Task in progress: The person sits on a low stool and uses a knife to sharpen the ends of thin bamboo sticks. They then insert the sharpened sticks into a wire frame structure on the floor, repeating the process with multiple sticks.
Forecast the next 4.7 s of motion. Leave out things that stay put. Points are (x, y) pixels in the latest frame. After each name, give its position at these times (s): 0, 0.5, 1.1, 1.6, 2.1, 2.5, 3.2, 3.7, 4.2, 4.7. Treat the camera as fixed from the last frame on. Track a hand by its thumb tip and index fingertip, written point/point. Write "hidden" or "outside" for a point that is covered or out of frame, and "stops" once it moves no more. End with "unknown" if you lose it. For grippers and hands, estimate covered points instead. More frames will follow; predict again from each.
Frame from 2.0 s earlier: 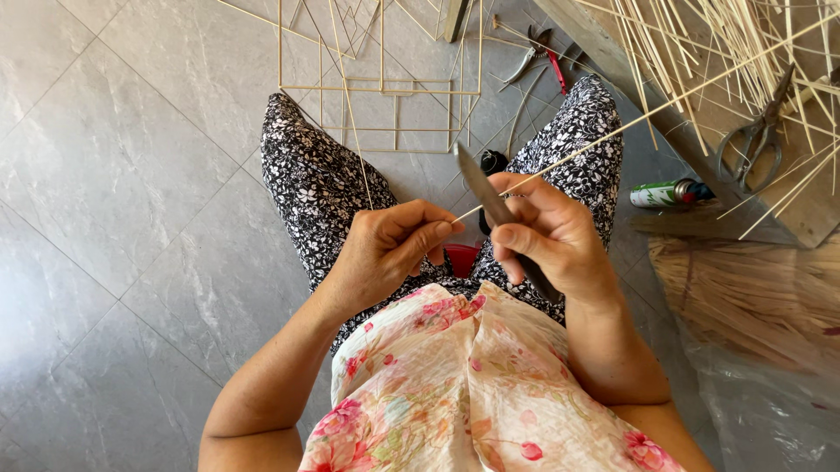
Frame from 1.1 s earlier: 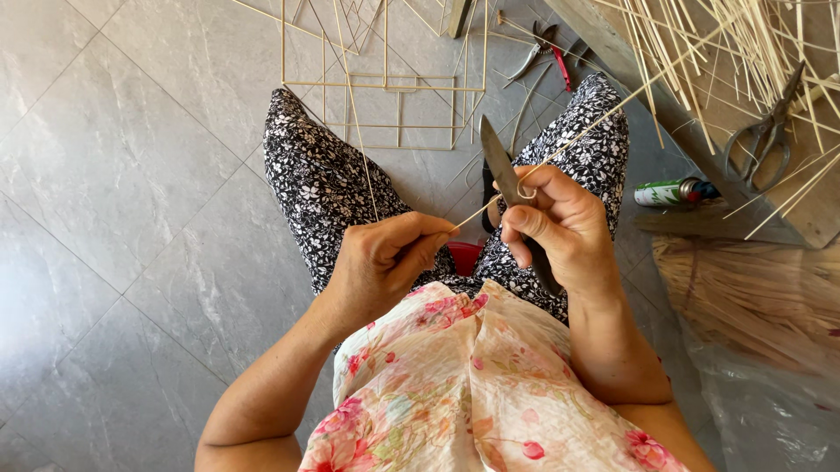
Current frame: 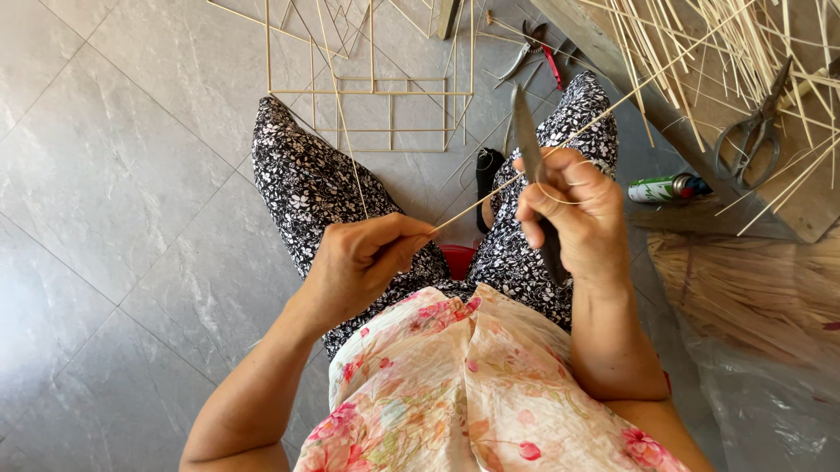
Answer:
black-handled knife: (538, 184) (501, 203) (514, 195) (534, 180) (582, 165) (648, 165) (655, 213) (637, 229) (537, 200) (509, 219)
thin bamboo stick: (577, 132) (558, 137) (490, 193) (436, 226) (409, 240) (385, 247) (221, 67) (251, 83) (528, 156) (538, 150)
left hand: (417, 239)/(427, 232) (446, 226)/(455, 215) (427, 237)/(435, 227) (412, 242)/(422, 235) (394, 250)/(405, 244) (387, 245)/(396, 244) (193, 69)/(212, 71) (254, 77)/(273, 84) (470, 216)/(484, 217) (460, 205)/(469, 195)
right hand: (529, 186)/(521, 166) (498, 207)/(488, 184) (510, 200)/(500, 183) (529, 182)/(522, 164) (576, 159)/(569, 143) (656, 149)/(651, 135) (649, 195)/(657, 169) (629, 222)/(612, 187) (532, 191)/(515, 143) (506, 215)/(495, 168)

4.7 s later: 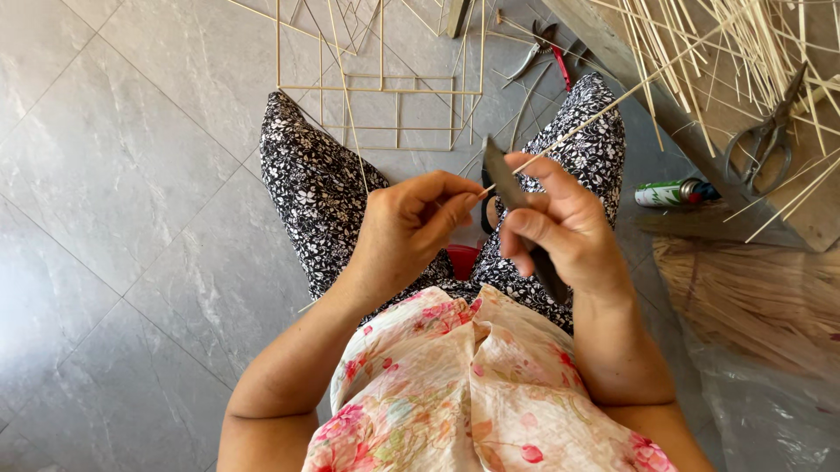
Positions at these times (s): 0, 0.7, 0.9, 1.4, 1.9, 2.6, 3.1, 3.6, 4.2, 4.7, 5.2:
black-handled knife: (520, 216) (543, 201) (507, 230) (541, 200) (504, 219) (589, 185) (674, 172) (664, 190) (507, 213) (499, 206) (546, 145)
thin bamboo stick: (551, 147) (555, 161) (553, 168) (547, 164) (503, 179) (498, 206) (470, 224) (365, 179) (325, 34) (338, 8) outside
left hand: (471, 200)/(480, 191) (450, 226)/(451, 218) (460, 220)/(460, 211) (435, 230)/(440, 221) (450, 230)/(453, 220) (421, 243)/(429, 234) (397, 250)/(406, 242) (365, 188)/(378, 174) outside (346, 46)/(331, 4) (384, 64)/(385, 34)
right hand: (517, 212)/(507, 165) (533, 199)/(519, 173) (502, 222)/(486, 193) (535, 192)/(518, 171) (501, 207)/(485, 187) (586, 168)/(575, 148) (690, 153)/(682, 135) (687, 150)/(683, 124) (494, 175)/(482, 178) (484, 174)/(475, 171) (547, 116)/(538, 110)

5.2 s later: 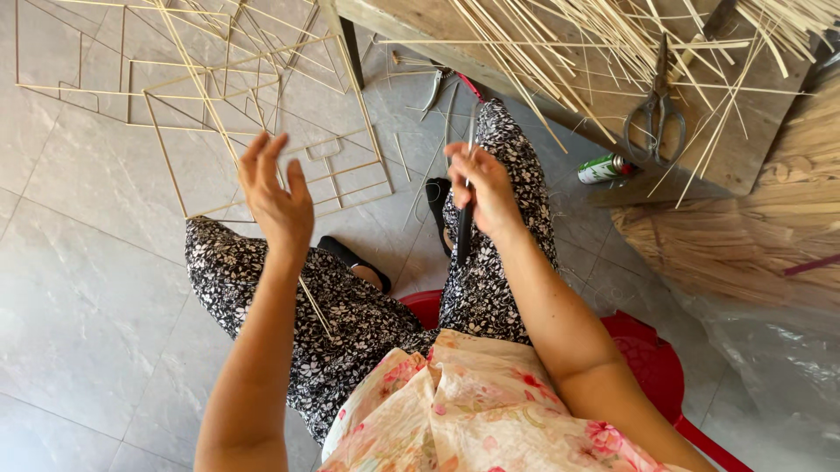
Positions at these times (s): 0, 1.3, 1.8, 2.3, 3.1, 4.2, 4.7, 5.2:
black-handled knife: (469, 184) (460, 38) (487, 53) (536, 64) (565, 79) (495, 159) (538, 186) (407, 271)
thin bamboo stick: hidden hidden hidden (418, 84) (240, 122) (394, 216) (440, 195) (358, 306)
left hand: (291, 162)/(281, 138) (375, 224)/(380, 215) (412, 111)/(420, 61) (388, 93)/(389, 93) (225, 259)/(227, 245) (280, 372)/(287, 363) (235, 371)/(235, 363) (254, 349)/(256, 328)
right hand: (459, 158)/(450, 154) (459, 48)/(464, 40) (478, 57)/(481, 54) (527, 57)/(525, 50) (552, 50)/(547, 45) (466, 131)/(458, 134) (495, 167)/(481, 168) (369, 294)/(360, 294)

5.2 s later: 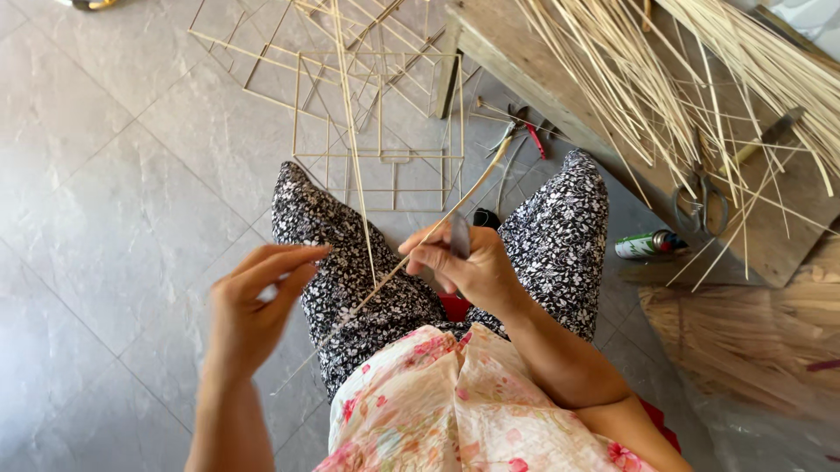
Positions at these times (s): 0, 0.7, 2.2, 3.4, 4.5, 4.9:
black-handled knife: (459, 241) (466, 224) (496, 234) (490, 255) (474, 273) (472, 271)
thin bamboo stick: (407, 260) (434, 219) (374, 287) (436, 236) (413, 241) (406, 245)
left hand: (307, 267)/(315, 249) (426, 232)/(431, 212) (439, 253)/(447, 236) (428, 251)/(432, 237) (430, 229)/(435, 208) (430, 225)/(435, 206)
right hand: (420, 251)/(411, 250) (469, 237)/(486, 161) (485, 222)/(486, 198) (497, 228)/(466, 189) (481, 237)/(459, 197) (480, 235)/(458, 201)

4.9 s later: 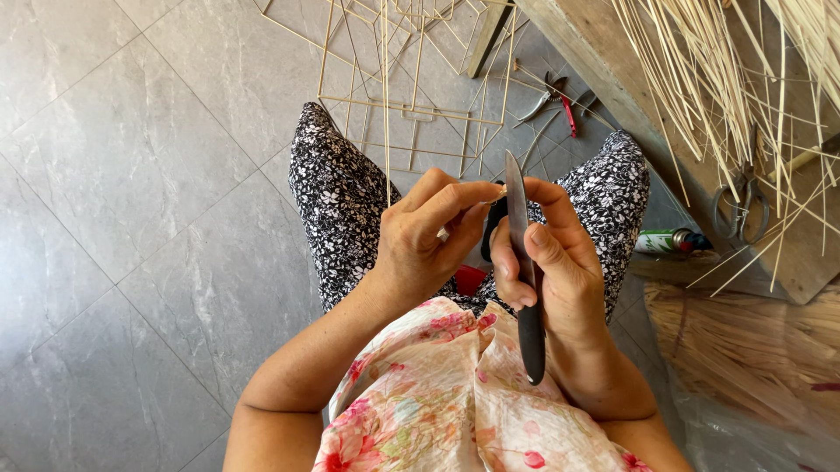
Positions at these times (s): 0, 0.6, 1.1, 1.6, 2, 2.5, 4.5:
black-handled knife: (522, 264) (519, 259) (508, 260) (501, 257) (504, 268) (480, 268) (637, 271)
thin bamboo stick: (453, 226) (498, 206) (489, 192) (487, 181) (518, 149) (532, 140) (710, 121)
left hand: (480, 207)/(493, 188) (484, 210)/(494, 190) (474, 207)/(476, 191) (468, 195)/(458, 161) (520, 153)/(485, 153) (573, 31)/(520, 18) outside
right hand: (539, 227)/(517, 185) (532, 217)/(514, 191) (517, 208)/(499, 181) (506, 203)/(484, 184) (493, 207)/(466, 182) (452, 207)/(430, 206) (660, 223)/(627, 209)

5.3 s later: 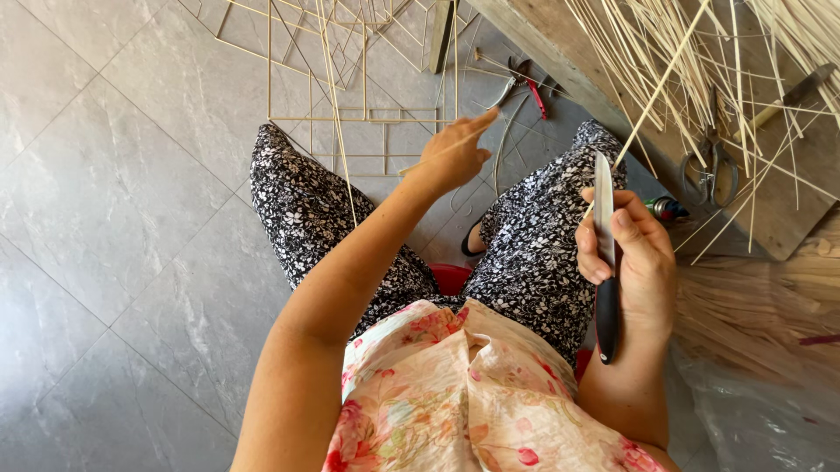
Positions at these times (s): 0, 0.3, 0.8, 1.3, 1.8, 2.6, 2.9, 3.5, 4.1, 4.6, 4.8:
black-handled knife: (605, 256) (598, 256) (562, 265) (573, 270) (520, 264) (522, 268) (509, 225) (535, 247) (668, 183) (490, 255) (510, 254)
thin bamboo stick: (656, 92) (640, 97) (562, 85) (514, 178) (479, 217) (367, 274) (335, 279) (437, 242) (539, 187) (326, 147) (290, 141)
left hand: (483, 156)/(491, 109) (486, 184)/(503, 144) (507, 199)/(557, 160) (472, 186)/(495, 159) (469, 231)/(479, 212) (464, 226)/(475, 207) (467, 224)/(467, 213) (475, 214)/(480, 191) (431, 247)/(434, 242) (223, 95)/(232, 99) (213, 116)/(225, 124)
right hand: (626, 211)/(591, 194) (616, 213)/(585, 197) (567, 228)/(536, 220) (591, 241)/(547, 205) (528, 240)/(509, 185) (514, 248)/(497, 189) (503, 235)/(505, 189) (553, 215)/(538, 158) (732, 143)/(714, 95) (469, 251)/(447, 221) (475, 231)/(468, 216)

